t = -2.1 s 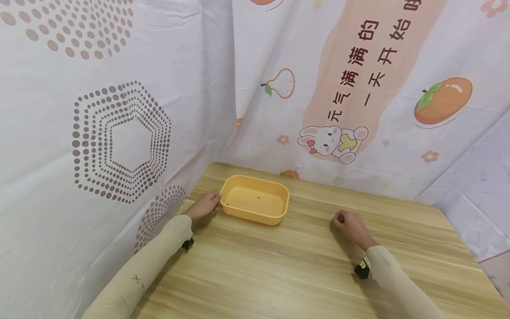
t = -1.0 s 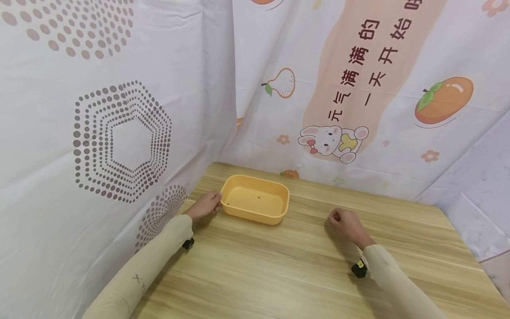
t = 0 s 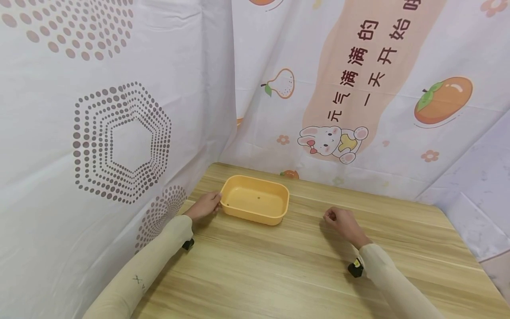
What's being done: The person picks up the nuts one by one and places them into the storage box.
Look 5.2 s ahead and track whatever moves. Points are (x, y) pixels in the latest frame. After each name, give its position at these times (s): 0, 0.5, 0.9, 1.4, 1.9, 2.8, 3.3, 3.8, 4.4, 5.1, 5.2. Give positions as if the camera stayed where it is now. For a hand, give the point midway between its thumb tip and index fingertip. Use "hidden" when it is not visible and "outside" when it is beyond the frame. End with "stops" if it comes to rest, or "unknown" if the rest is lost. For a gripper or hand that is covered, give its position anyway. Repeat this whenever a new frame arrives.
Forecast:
small metal nut: (324, 217) (321, 216) (319, 215) (315, 214) (312, 213) (307, 211) (304, 209) (299, 210) (294, 209) (289, 209) (289, 209)
right hand: (325, 219) (322, 218) (319, 217) (315, 216) (312, 215) (307, 213) (304, 212) (299, 211) (294, 212) (289, 212) (288, 212)

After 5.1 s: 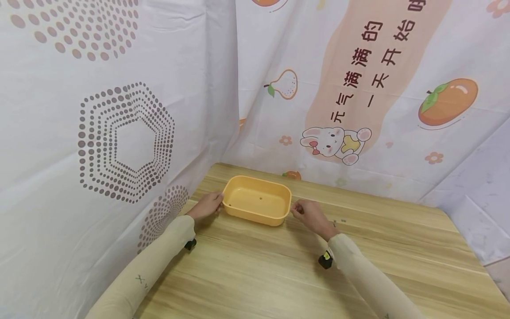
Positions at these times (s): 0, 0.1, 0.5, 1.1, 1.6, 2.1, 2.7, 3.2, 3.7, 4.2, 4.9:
small metal nut: (292, 210) (292, 210) (290, 209) (287, 208) (246, 206) stops
right hand: (291, 213) (291, 213) (289, 211) (286, 211) (289, 212) (298, 215) (315, 218) (327, 219) (337, 224) (343, 225) (346, 226)

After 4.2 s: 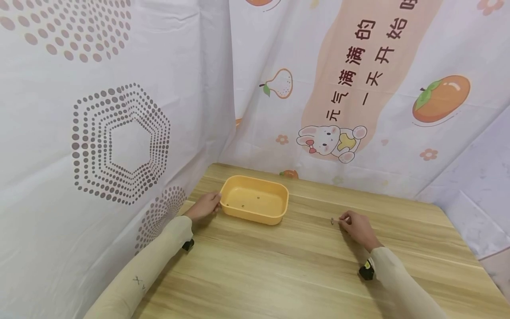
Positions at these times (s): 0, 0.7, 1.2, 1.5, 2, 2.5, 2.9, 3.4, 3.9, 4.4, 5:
small metal nut: hidden (341, 219) (341, 220) (341, 219) (342, 220) (342, 221) (342, 221) (340, 219) (338, 219) (335, 218) (331, 215)

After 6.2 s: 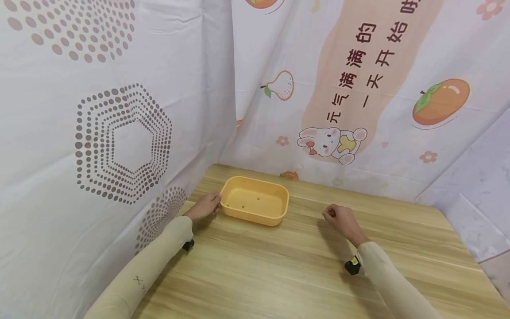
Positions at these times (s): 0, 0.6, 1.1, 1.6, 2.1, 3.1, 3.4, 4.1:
small metal nut: (323, 214) (316, 210) (311, 210) (305, 209) (301, 208) (291, 207) (287, 208) (284, 207)
right hand: (323, 216) (317, 212) (312, 212) (305, 211) (301, 210) (289, 210) (286, 210) (283, 211)

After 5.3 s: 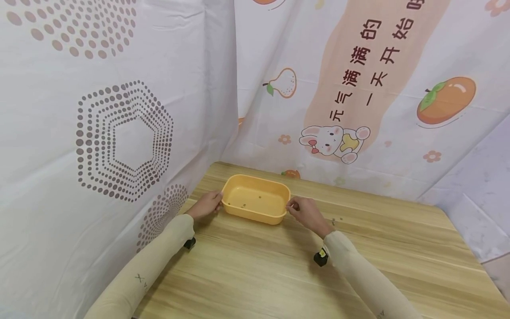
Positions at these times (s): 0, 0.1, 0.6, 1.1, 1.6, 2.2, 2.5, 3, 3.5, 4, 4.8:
right hand: (285, 210) (287, 210) (297, 213) (309, 215) (322, 219) (333, 225) (334, 227) stops

